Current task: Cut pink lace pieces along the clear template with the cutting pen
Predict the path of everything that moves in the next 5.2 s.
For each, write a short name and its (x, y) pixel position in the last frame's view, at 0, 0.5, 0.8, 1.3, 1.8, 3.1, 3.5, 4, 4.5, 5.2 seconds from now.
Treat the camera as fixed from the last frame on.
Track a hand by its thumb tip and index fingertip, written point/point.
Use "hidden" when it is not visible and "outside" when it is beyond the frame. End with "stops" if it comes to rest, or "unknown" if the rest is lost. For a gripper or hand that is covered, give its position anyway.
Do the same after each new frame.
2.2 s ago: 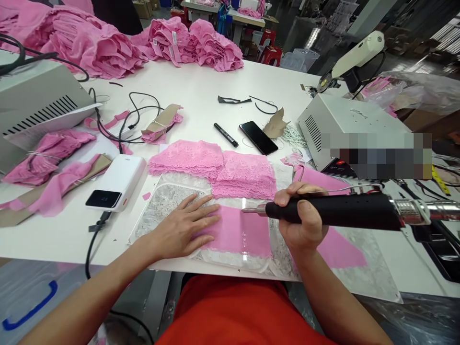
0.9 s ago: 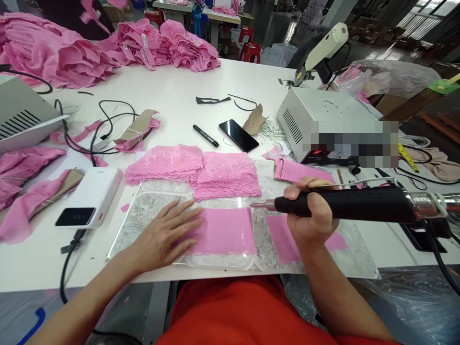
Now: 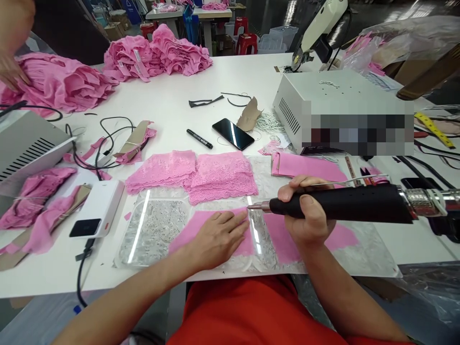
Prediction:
black cutting pen with metal tip: (350, 203) (345, 204) (346, 202) (356, 211) (354, 212) (374, 220) (411, 211) (395, 207) (390, 205) (406, 214)
left hand: (244, 235)/(249, 225) (244, 234)/(250, 224) (245, 233)/(250, 224) (251, 268)/(256, 253) (251, 267)/(255, 253) (251, 273)/(258, 259) (282, 255)/(282, 241) (281, 251)/(280, 235) (283, 251)/(281, 235) (290, 279)/(289, 259)
right hand: (300, 196)/(302, 189) (294, 196)/(297, 190) (292, 195)/(295, 191) (310, 209)/(306, 201) (305, 210)/(301, 203) (322, 221)/(314, 213) (357, 201)/(352, 194) (340, 200)/(338, 192) (338, 200)/(337, 191) (356, 213)/(348, 205)

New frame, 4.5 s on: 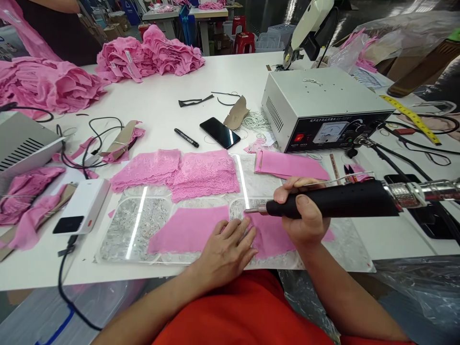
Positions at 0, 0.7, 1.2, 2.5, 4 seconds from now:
black cutting pen with metal tip: (341, 200) (356, 210) (352, 210) outside (424, 213)
left hand: (257, 247)/(257, 232) (261, 275)/(262, 255) (261, 275)/(262, 256) (245, 235)/(252, 225) (249, 234)/(253, 223)
right hand: (299, 196)/(298, 188) (314, 208)/(309, 201) (305, 211)/(303, 205) (398, 200)/(395, 195) (366, 200)/(366, 193)

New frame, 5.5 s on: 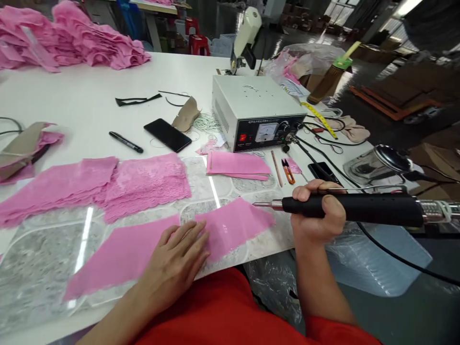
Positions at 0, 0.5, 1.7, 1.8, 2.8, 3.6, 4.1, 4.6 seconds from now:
black cutting pen with metal tip: (361, 208) (397, 230) (366, 215) (365, 215) (361, 215) (318, 233) (291, 244) (291, 244)
pink lace piece: (124, 256) (124, 256) (124, 256) (124, 256) (124, 256) (124, 256) (124, 256) (134, 267)
pink lace piece: (232, 226) (232, 226) (232, 226) (232, 226) (232, 226) (222, 237) (160, 249) (150, 252)
left hand: (205, 249)/(211, 234) (232, 254)/(240, 241) (228, 258)/(234, 244) (228, 258)/(234, 244) (231, 261)/(234, 245) (224, 210)/(227, 210) (83, 278)/(93, 275) (73, 304)/(81, 287)
right hand: (322, 199)/(321, 193) (356, 217)/(354, 210) (328, 206)/(326, 200) (325, 205)/(325, 201) (325, 202)/(326, 194) unknown

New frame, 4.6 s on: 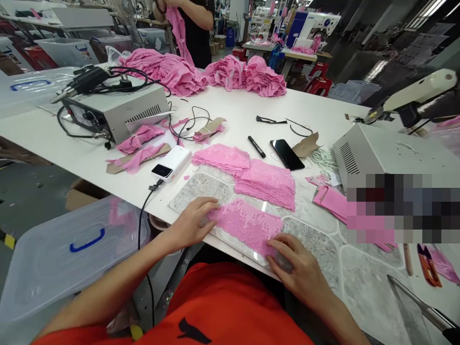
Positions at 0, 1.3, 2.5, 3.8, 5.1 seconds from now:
pink lace piece: (243, 224) (245, 173) hidden hidden hidden
pink lace piece: (249, 223) (247, 171) hidden hidden hidden
pink lace piece: hidden hidden (256, 181) (345, 246) (338, 243)
left hand: (214, 219)/(219, 213) (233, 176)/(235, 173) (252, 180)/(255, 180) (321, 246)/(318, 247) (329, 261)/(342, 267)
right hand: (270, 253)/(265, 243) (254, 179)/(253, 177) (258, 183)/(257, 185) (379, 278)/(368, 275) (356, 273)/(354, 282)

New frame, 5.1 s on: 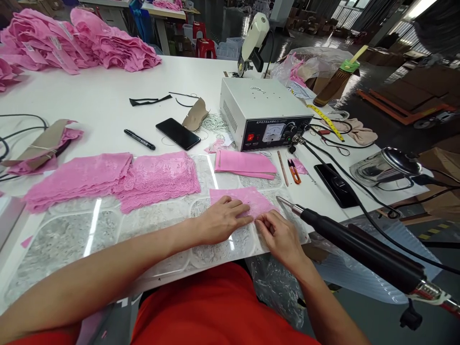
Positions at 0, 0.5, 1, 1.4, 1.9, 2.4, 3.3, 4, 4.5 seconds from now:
pink lace piece: (243, 202) (243, 202) (243, 203) (244, 209) (242, 208) (240, 210) (238, 212) (234, 221) (234, 221)
left hand: (241, 223)/(252, 220) (241, 223)/(250, 221) (242, 224)/(251, 222) (220, 208)/(227, 211) (211, 228)/(214, 228) (212, 228)/(214, 224) (217, 237)/(220, 235) (136, 195)/(142, 192) (134, 192)/(139, 193)
right hand: (258, 220)/(260, 227) (255, 220)/(259, 226) (261, 221)/(262, 229) (265, 235)/(264, 241) (221, 225)/(220, 230) (221, 226)/(220, 231) (263, 216)/(262, 215) (208, 201)/(206, 204) (188, 190)/(188, 195)

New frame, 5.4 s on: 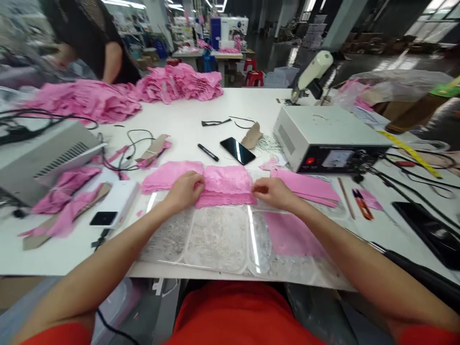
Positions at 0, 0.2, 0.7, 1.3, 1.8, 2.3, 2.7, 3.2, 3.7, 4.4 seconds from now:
pink lace piece: (227, 180) (223, 184) (224, 185) (222, 188) (221, 184) (220, 154) (226, 142) (224, 173) stops
left hand: (200, 184)/(203, 186) (198, 188)/(200, 190) (195, 190)/(195, 195) (193, 197)/(188, 204) (197, 184)/(193, 190) (185, 140)/(188, 143) (200, 140)/(200, 140) (210, 170)/(208, 167) (200, 178)/(203, 180) (202, 172)/(206, 175)
right hand: (254, 193)/(251, 195) (253, 199)/(249, 203) (253, 200)/(250, 204) (254, 205)/(250, 210) (250, 192)/(249, 195) unknown

